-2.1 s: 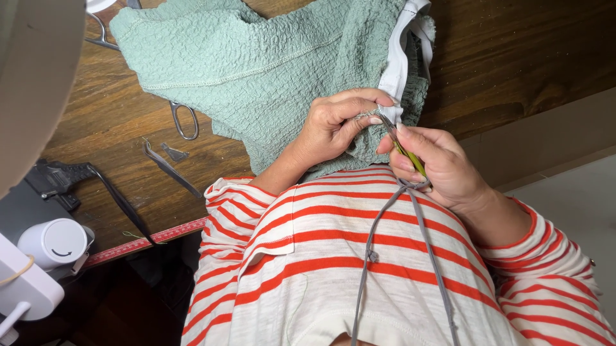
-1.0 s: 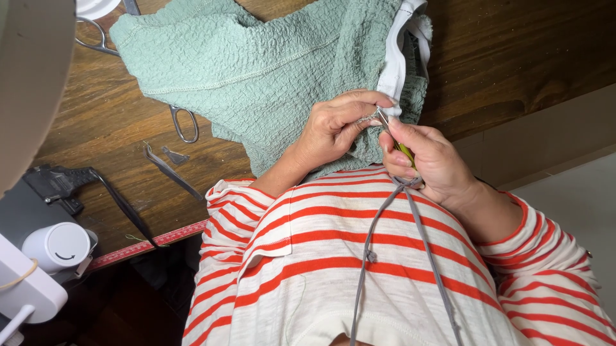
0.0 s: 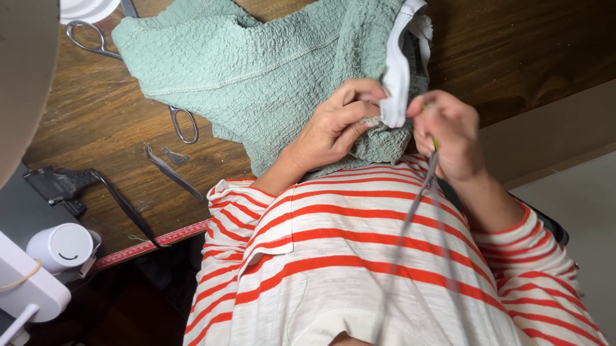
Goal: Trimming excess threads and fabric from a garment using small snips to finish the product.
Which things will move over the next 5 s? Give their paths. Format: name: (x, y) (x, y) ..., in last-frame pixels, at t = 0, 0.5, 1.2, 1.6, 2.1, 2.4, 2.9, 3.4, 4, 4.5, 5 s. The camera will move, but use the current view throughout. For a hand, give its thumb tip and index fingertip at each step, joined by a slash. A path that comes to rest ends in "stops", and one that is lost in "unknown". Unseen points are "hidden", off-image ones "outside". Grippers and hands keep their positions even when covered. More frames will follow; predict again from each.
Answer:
yellow-green thread snips: (432, 137) (409, 102) (419, 75) (423, 46) (424, 42) (458, 72) (410, 132) (409, 133) (407, 137) (405, 135) (399, 132)
left hand: (377, 117)/(384, 121) (381, 124)/(353, 129) (374, 108)/(374, 104) (375, 111)/(371, 113) (376, 116)/(360, 114) (378, 110)/(388, 82) (372, 107)/(385, 82) (378, 114)/(389, 79) (382, 106)/(382, 95) (374, 106)/(380, 98) (374, 104)/(381, 99)
right hand: (422, 106)/(409, 112) (383, 82)/(388, 83) (393, 62)/(405, 76) (396, 40)/(405, 61) (394, 40)/(404, 61) (439, 55)/(432, 66) (417, 114)/(392, 132) (416, 116)/(391, 136) (411, 106)/(382, 137) (404, 110)/(383, 141) (395, 105)/(380, 136)

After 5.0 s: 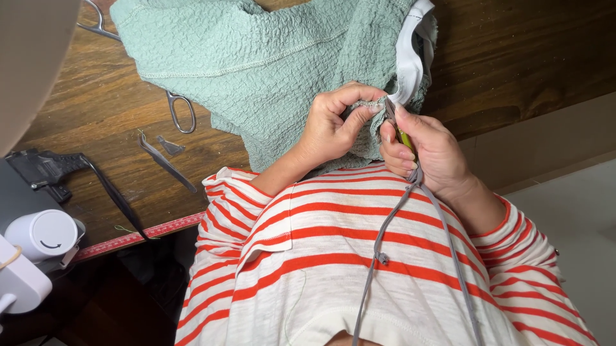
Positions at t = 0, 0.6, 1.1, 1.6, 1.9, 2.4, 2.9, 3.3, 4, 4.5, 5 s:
yellow-green thread snips: (401, 134) (421, 104) (442, 99) (426, 106) (436, 69) (466, 72) (411, 143) (411, 146) (414, 150) stops
left hand: (378, 104)/(386, 99) (388, 105)/(394, 99) (387, 123)/(387, 126) (391, 120)/(371, 133) (387, 119)/(383, 122) (386, 118)/(381, 119) (392, 122)/(385, 122) (393, 125)/(386, 126) (391, 123)/(385, 132) (394, 122)/(383, 130) (391, 120)/(388, 126)
right hand: (399, 107)/(382, 136) (398, 104)/(401, 101) (421, 82)/(423, 88) (398, 93)/(403, 92) (403, 64)/(410, 89) (451, 59)/(442, 73) (423, 129)/(397, 153) (421, 125)/(397, 151) (407, 122)/(397, 154) (406, 120)/(398, 154) (414, 123)/(404, 158)

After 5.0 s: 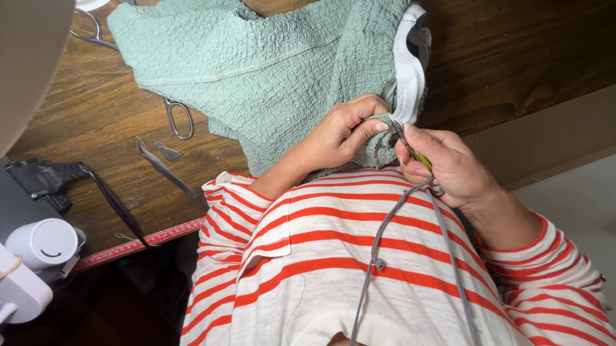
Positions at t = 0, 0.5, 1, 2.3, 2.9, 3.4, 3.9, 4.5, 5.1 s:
mint green textured garment with white elastic: (280, 73) (279, 72) (278, 74) (286, 104) (273, 132) (260, 100) (264, 85) (257, 90) (261, 84)
yellow-green thread snips: (412, 151) (409, 149) (412, 149) (468, 111) (417, 43) (373, 100) (414, 90) (406, 103) (418, 68)
left hand: (386, 121)/(384, 127) (388, 126)/(388, 127) (388, 126)/(390, 130) (428, 157)/(370, 151) (318, 71)/(299, 73) (336, 103)/(297, 77) (342, 90)/(349, 78) (369, 109)/(359, 115) (358, 93)/(364, 100)
right hand: (409, 124)/(400, 159) (402, 118)/(394, 153) (408, 120)/(399, 156) (451, 81)/(458, 97) (378, 38)/(371, 56) (343, 93)/(342, 82) (365, 87)/(382, 66) (368, 84)/(381, 93) (408, 50)/(410, 55)

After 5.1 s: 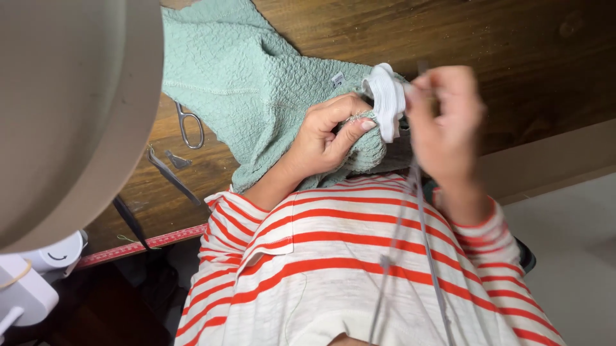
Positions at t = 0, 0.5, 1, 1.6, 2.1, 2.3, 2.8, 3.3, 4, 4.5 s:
yellow-green thread snips: (430, 98) (411, 150) (418, 156) (440, 115) (458, 106) (439, 109) (413, 157) (417, 157) (417, 153) (443, 156)
left hand: (373, 119)/(377, 124) (377, 127)/(381, 127) (380, 135)/(381, 137) (382, 140)/(388, 141) (378, 132)/(380, 143) (383, 141)/(383, 145) (383, 138)/(384, 132) (380, 143)/(387, 140) (382, 135)/(390, 138) (375, 127)/(383, 133)
right hand: (422, 80)/(424, 85) (418, 135)/(391, 154) (411, 134)/(395, 156) (407, 123)/(412, 106) (416, 89)/(420, 107) (401, 99)/(414, 117) (420, 147)/(389, 166) (423, 141)/(401, 170) (411, 130)/(401, 160) (438, 125)/(418, 147)

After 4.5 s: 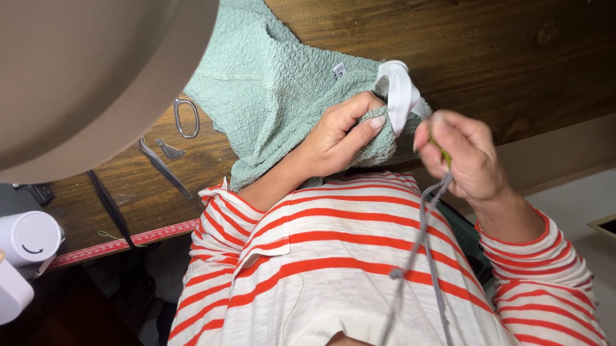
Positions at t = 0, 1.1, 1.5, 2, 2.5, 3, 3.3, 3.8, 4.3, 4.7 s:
mint green textured garment with white elastic: (283, 97) (285, 97) (282, 96) (281, 97) (281, 97) (293, 96) (295, 95) (293, 93) (291, 81) (296, 71)
yellow-green thread snips: (441, 148) (464, 101) (447, 122) (422, 144) (422, 146) (398, 94) (396, 97) (393, 111) (385, 124) (374, 125)
left hand: (378, 118)/(384, 124) (387, 146)/(388, 145) (383, 128)/(385, 124) (382, 134)/(383, 129) (382, 127)/(385, 121) (374, 78)/(384, 72) (376, 81)/(385, 73) (375, 91)/(388, 80) (374, 94)/(388, 88) (373, 93)/(375, 94)
right hand: (436, 118)/(416, 140) (438, 82)/(432, 108) (468, 110)/(427, 119) (427, 127)/(417, 163) (428, 129)/(422, 167) (406, 78)/(390, 111) (403, 77)/(388, 110) (396, 84)/(382, 115) (392, 104)/(371, 127) (383, 103)/(363, 125)

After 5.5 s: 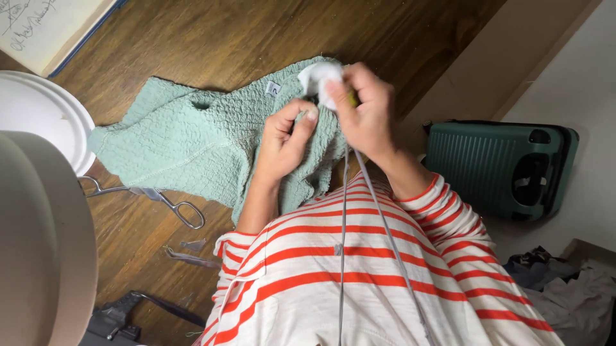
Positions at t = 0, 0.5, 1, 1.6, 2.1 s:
mint green textured garment with white elastic: (236, 139) (234, 142) (236, 142) (238, 140) (253, 140)
yellow-green thread snips: (350, 96) (339, 109) (362, 108) (372, 89) (356, 90)
left hand: (314, 113)/(317, 121) (328, 133)/(304, 125) (332, 131)/(326, 137) (344, 131)/(341, 126) (340, 120)/(337, 119)
right hand: (331, 83)/(335, 85) (318, 104)/(324, 110) (345, 93)/(353, 99) (353, 80)/(363, 88) (338, 84)/(347, 89)

